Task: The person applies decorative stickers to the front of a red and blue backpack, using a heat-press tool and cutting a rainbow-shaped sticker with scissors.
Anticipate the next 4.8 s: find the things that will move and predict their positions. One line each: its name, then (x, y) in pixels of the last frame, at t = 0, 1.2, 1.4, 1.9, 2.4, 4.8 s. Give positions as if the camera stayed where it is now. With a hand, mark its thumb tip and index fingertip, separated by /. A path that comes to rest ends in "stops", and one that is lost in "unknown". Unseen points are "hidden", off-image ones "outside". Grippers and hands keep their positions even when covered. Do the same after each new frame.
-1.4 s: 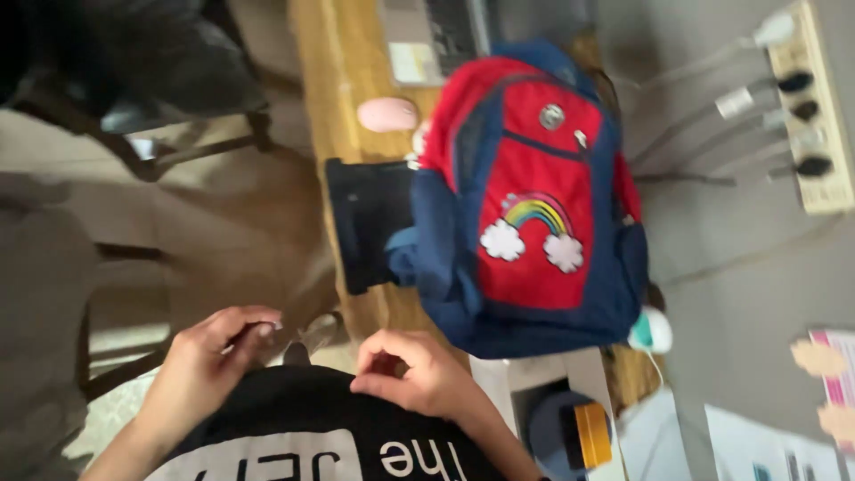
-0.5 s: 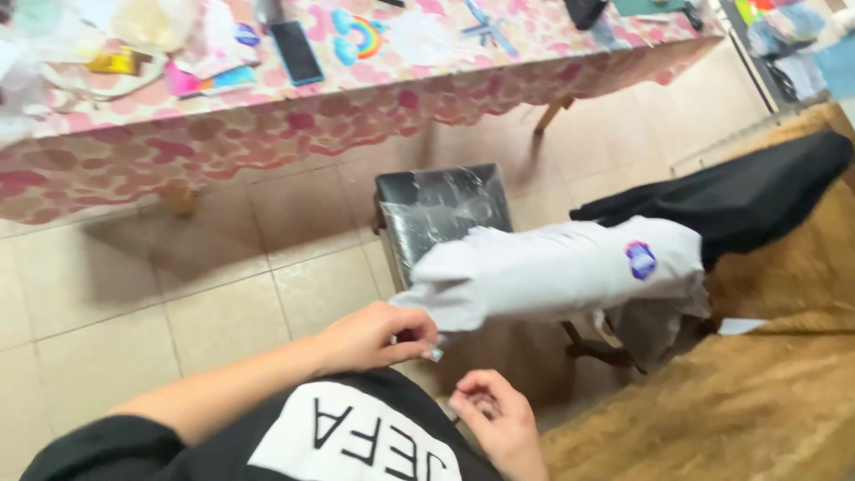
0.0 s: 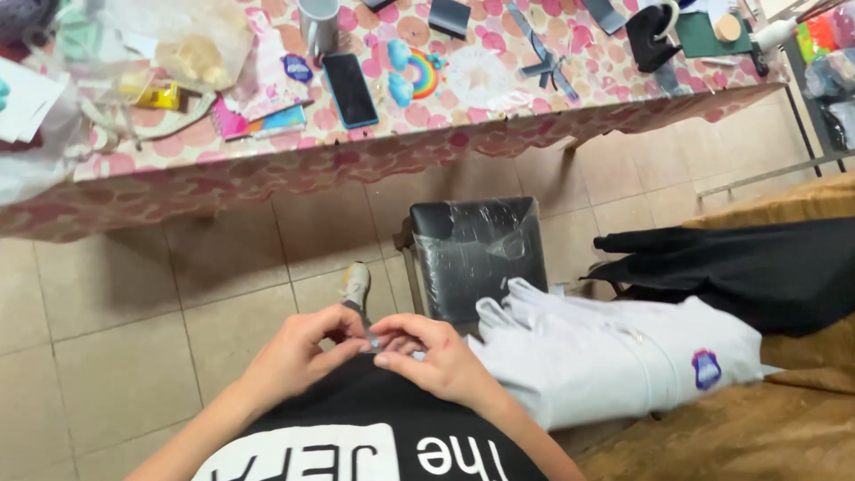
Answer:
rainbow and clouds sticker sheet: (415, 73) (415, 73) (408, 77) (409, 74) (384, 19) hidden
left hand: (365, 345)/(358, 343) (384, 92)/(377, 83) (390, 96)/(371, 85) (397, 93)/(385, 94) (365, 45)/(356, 39) unknown
right hand: (378, 360)/(372, 334) (430, 108)/(438, 101) (427, 122)/(430, 108) (447, 102)/(437, 98) (498, 53)/(501, 47) outside

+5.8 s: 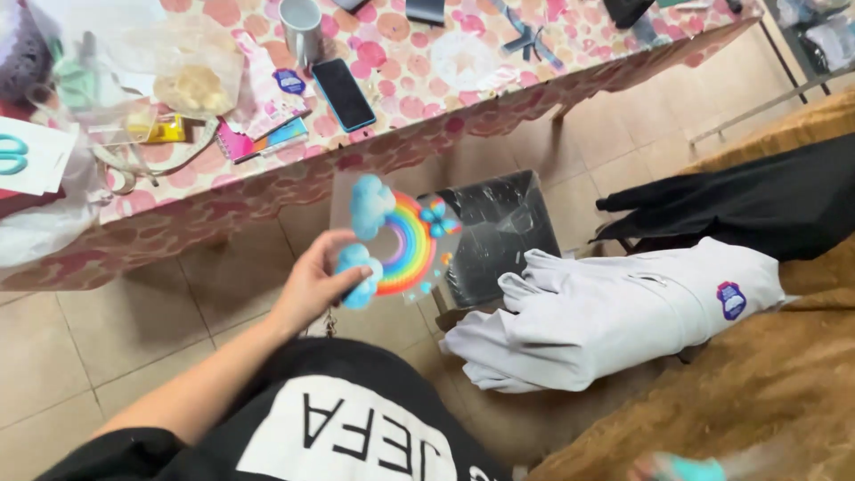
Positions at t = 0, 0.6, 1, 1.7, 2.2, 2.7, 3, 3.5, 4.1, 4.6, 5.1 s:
rainbow and clouds sticker sheet: (393, 240) (367, 61) outside outside outside outside outside outside outside outside outside
turquoise-handled scissors: (701, 468) (441, 193) (464, 109) (464, 62) (458, 59) (453, 48) (452, 55) (457, 52) (463, 45) (460, 40) (441, 36)
left hand: (368, 272)/(358, 240) (355, 118)/(337, 90) (397, 67)/(378, 39) (396, 10)/outside (388, 6)/outside (394, 4)/outside (394, 2)/outside (402, 14)/outside (417, 22)/(403, 8) (423, 21)/(415, 16) (405, 49)/(397, 47)
right hand: (613, 446)/(603, 437) (432, 213)/(429, 225) (461, 123)/(460, 141) (461, 72)/(462, 96) (455, 68)/(454, 94) (450, 53)/(449, 83) (448, 64)/(449, 89) (450, 61)/(450, 85) (452, 56)/(450, 77) (446, 49)/(444, 69) (426, 41)/(426, 62)

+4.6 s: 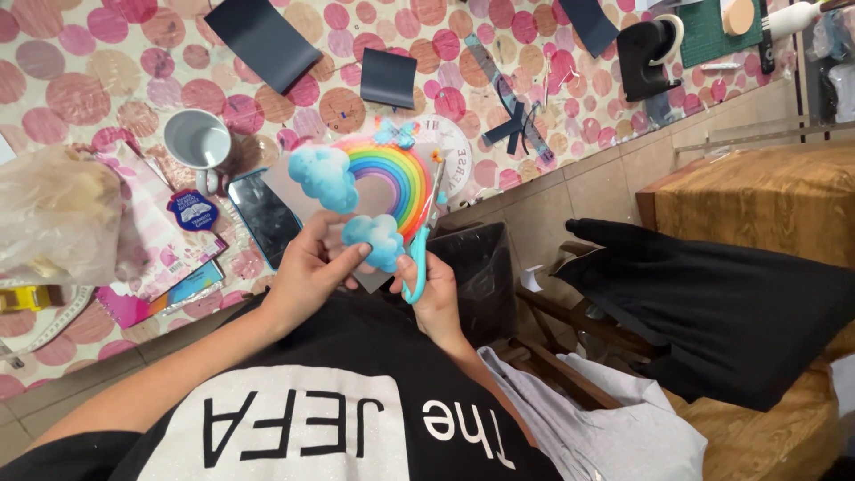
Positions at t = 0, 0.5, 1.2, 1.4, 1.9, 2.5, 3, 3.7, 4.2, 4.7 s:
rainbow and clouds sticker sheet: (366, 199) (346, 174) (302, 167) stops
turquoise-handled scissors: (421, 237) (398, 214) (408, 218) (379, 176) (368, 167) (419, 170) (406, 231) (387, 246) stops
small blue heart sticker: hidden hidden (379, 186) (378, 187) (373, 191) (367, 197) (365, 212) (382, 208) stops
left hand: (369, 247)/(361, 221) (348, 232)/(340, 209) (310, 211)/(294, 207) (297, 218)/(272, 215) (285, 235)/(275, 229) (353, 226)/(355, 213) (355, 215)/(361, 215) (373, 213)/(378, 215) stops
right hand: (401, 256)/(397, 273) (377, 228)/(376, 250) (390, 233)/(405, 216) (379, 202)/(396, 179) (371, 192)/(386, 170) (371, 193)/(391, 179) (386, 254)/(375, 250) (374, 274)/(365, 288) (376, 271)/(370, 289) (374, 279)/(372, 296)

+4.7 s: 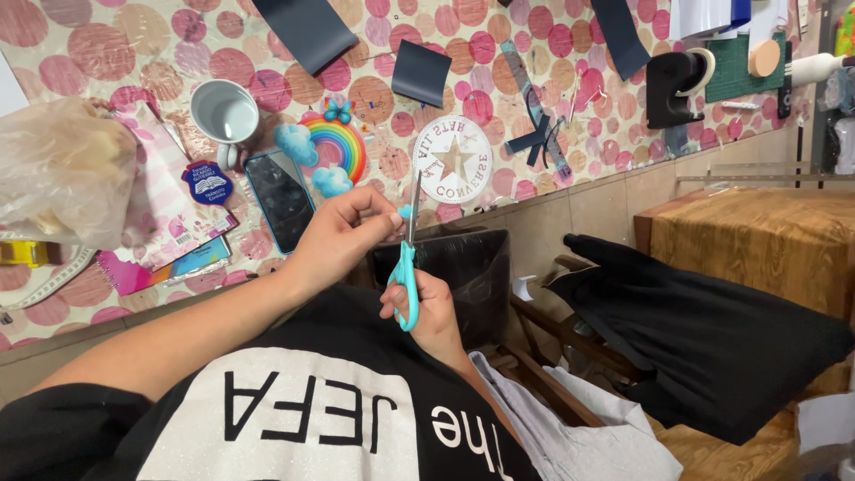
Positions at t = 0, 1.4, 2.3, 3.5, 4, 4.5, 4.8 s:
turquoise-handled scissors: (407, 254) (426, 221) (393, 263) (402, 258) (399, 253) (390, 222) (378, 217)
small blue heart sticker: (405, 212) (391, 232) (381, 230) (386, 212) (382, 206) (329, 225) (319, 240)
left hand: (397, 218)/(401, 220) (381, 239)/(382, 235) (372, 232)/(374, 233) (378, 222)/(382, 224) (367, 210)/(374, 212) (325, 232)/(328, 234) (313, 245)/(315, 243)
right hand: (390, 283)/(384, 299) (385, 245)/(408, 223) (384, 296)/(385, 306) (394, 288)/(405, 310) (391, 287)/(401, 304) (399, 243)/(410, 244) (386, 237)/(397, 229)

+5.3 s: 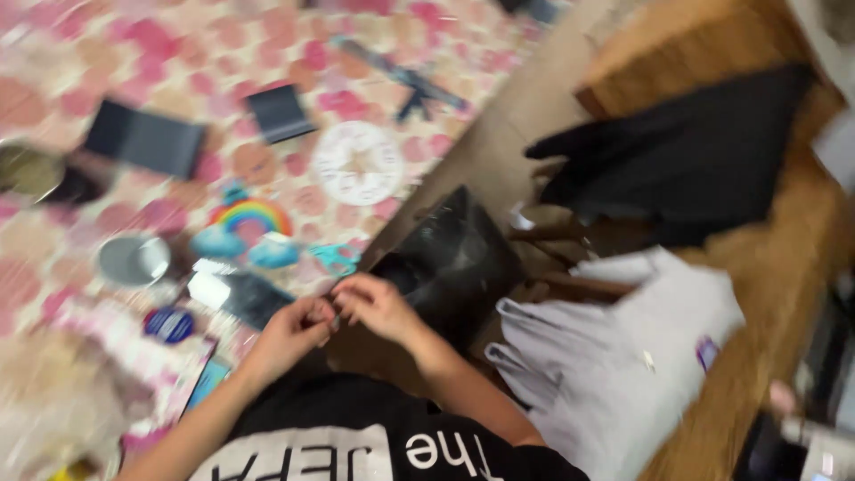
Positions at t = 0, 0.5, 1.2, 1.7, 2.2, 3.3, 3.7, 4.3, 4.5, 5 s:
small blue heart sticker: (334, 307) hidden hidden hidden outside outside outside outside outside outside
left hand: (331, 329)/(335, 318) outside outside outside outside outside outside outside stops
right hand: (341, 297)/(337, 290) outside outside outside outside outside outside outside outside outside

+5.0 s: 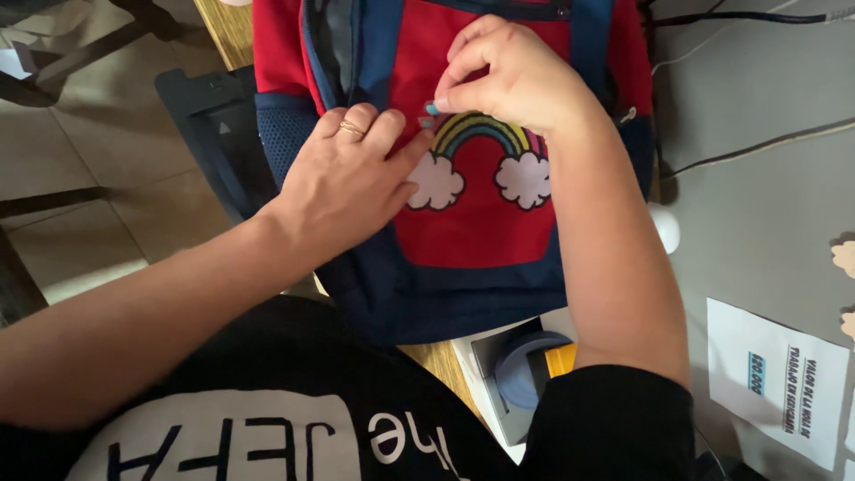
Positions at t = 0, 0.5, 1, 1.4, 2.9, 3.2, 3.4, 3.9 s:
left hand: (414, 190)/(429, 128) (415, 187)/(425, 129) (416, 186)/(426, 130) (415, 177)/(429, 128) (394, 124)/(422, 107) stops
right hand: (439, 105)/(436, 100) (434, 103)/(434, 102) (437, 96)/(445, 93) (459, 75)/(471, 76) (469, 158)/(442, 125) stops

